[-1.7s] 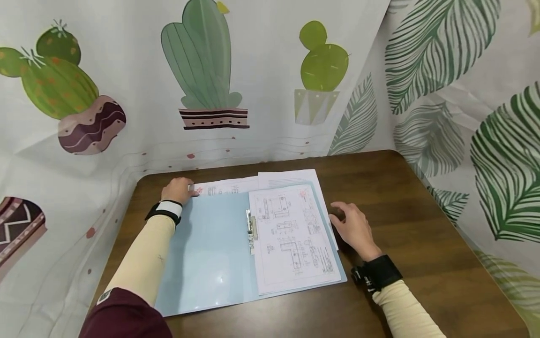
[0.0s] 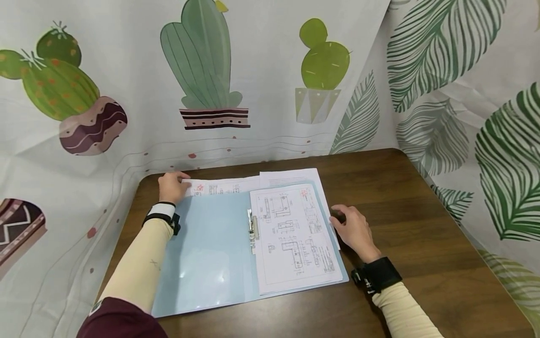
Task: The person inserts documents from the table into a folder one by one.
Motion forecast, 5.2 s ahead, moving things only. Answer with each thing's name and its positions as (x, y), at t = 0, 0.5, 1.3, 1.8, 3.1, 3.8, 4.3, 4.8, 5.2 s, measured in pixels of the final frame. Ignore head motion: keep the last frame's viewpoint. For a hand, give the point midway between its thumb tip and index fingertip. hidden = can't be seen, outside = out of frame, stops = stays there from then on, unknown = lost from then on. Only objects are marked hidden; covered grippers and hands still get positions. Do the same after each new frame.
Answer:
drawing sheet with many red stamps: (199, 189) (198, 183) (199, 174) (187, 166) (244, 192) (272, 217) (276, 222) (279, 224) (285, 224)
left hand: (186, 180) (184, 173) (177, 155) (157, 129) (198, 141) (230, 165) (234, 171) (235, 175) (234, 178)
right hand: (327, 213) (326, 214) (326, 215) (328, 214) (324, 201) (304, 206) (300, 217) (302, 217) (308, 215)

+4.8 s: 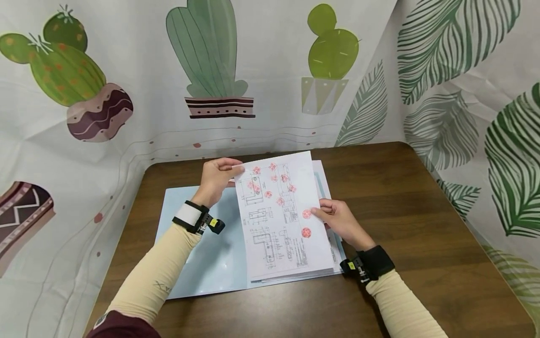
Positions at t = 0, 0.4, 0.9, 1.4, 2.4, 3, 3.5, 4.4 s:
drawing sheet with many red stamps: (283, 215) (289, 216) (298, 213) (302, 215) (295, 222) stops
left hand: (239, 165) (238, 168) (238, 187) (236, 206) unknown
right hand: (306, 209) (311, 207) (320, 206) (324, 208) (319, 211) stops

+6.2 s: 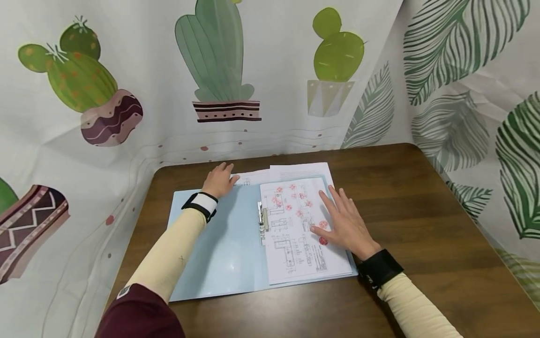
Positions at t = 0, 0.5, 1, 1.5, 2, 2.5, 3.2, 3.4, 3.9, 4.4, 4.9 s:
technical drawing sheet: (251, 177) (251, 177) (251, 177) (251, 177) (249, 178) (247, 175) (245, 170) (242, 167) (231, 163) (222, 158) (215, 152)
left hand: (231, 170) (226, 176) (227, 178) (227, 177) (223, 174) (222, 170) (219, 157) (215, 152) (203, 141) (191, 130) (176, 117)
right hand: (312, 210) (314, 208) (317, 209) (317, 210) (318, 210) (318, 211) (315, 223) unknown

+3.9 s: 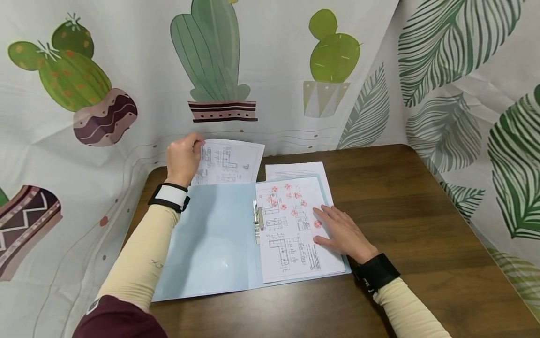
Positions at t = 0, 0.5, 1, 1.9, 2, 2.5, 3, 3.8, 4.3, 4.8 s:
technical drawing sheet: (227, 163) (218, 159) (211, 152) (242, 154) (245, 161) (264, 212) (276, 233) (285, 241) (305, 225) (308, 225)
left hand: (199, 141) (187, 130) (172, 117) (185, 124) (190, 129) (218, 160) (236, 180) (245, 188) (244, 188) unknown

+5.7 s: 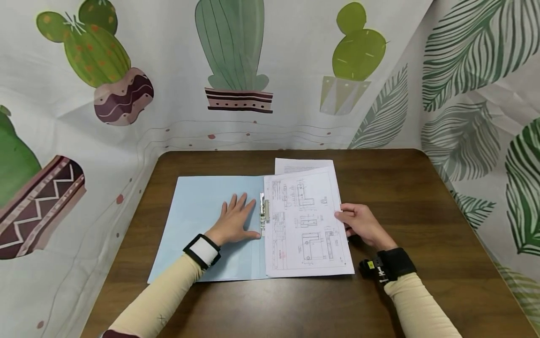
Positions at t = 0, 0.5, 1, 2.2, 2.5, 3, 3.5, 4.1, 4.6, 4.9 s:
right hand: (330, 211) (326, 211) (325, 210) (328, 212) (329, 212) (333, 207) (338, 178) (330, 161) (325, 162) (323, 164)

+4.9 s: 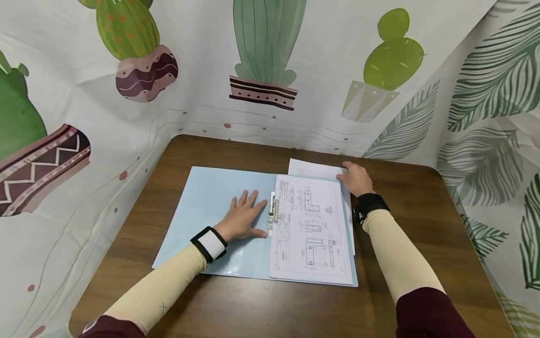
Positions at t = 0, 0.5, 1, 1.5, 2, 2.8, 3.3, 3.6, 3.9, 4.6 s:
printed text sheet: (317, 170) (318, 170) (317, 170) (321, 170) (322, 172) (349, 191) (371, 188) (389, 181) (413, 167) (397, 180)
right hand: (336, 169) (336, 171) (335, 172) (342, 168) (341, 171) (366, 161) (397, 147) (426, 138) (464, 133) (444, 145)

